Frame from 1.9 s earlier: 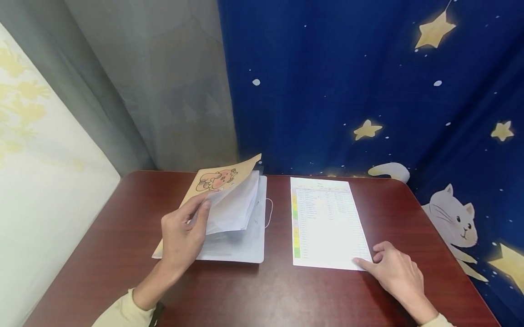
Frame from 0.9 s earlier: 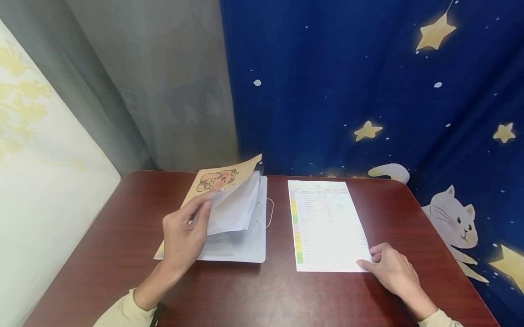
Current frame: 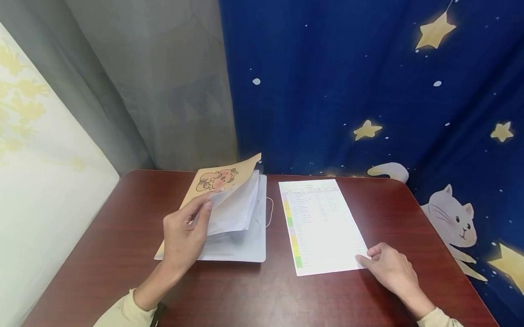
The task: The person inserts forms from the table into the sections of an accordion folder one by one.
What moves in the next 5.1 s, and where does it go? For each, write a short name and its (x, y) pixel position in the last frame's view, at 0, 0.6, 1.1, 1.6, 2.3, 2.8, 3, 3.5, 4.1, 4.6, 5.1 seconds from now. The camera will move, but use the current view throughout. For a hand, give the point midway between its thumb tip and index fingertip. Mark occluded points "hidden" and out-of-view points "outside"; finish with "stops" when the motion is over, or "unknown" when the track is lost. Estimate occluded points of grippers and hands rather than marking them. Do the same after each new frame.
white printed form with colored margin: (321, 226) (323, 225) (319, 228) (322, 226) (331, 210) (326, 208) (324, 207) (314, 207) (301, 203) (286, 199) (275, 196)
right hand: (360, 257) (356, 261) (359, 264) (352, 253) (358, 247) (357, 243) (355, 242) (344, 242) (328, 237) (313, 232) (296, 229)

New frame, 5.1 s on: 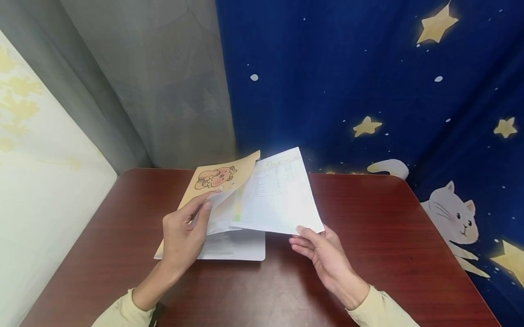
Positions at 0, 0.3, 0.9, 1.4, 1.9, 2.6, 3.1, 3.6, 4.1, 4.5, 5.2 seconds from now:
white printed form with colored margin: (274, 194) (267, 196) (257, 200) (251, 203) (245, 203) (242, 202) (237, 205) (234, 205) (233, 205) (232, 205) (233, 209)
right hand: (296, 227) (285, 231) (270, 233) (261, 232) (253, 228) (255, 222) (242, 224) (242, 227) (237, 225) (235, 224) (265, 228)

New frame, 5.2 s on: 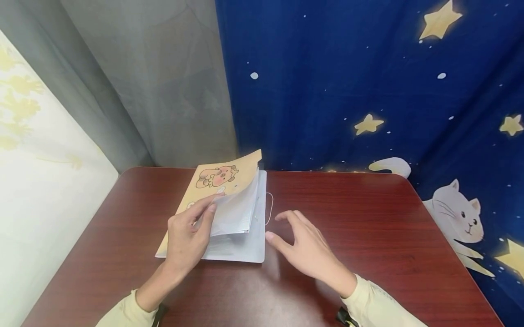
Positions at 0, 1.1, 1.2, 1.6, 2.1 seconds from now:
left hand: (213, 202) (228, 223) (230, 226) (241, 242) (243, 258)
right hand: (266, 227) (301, 238) (302, 239) unknown

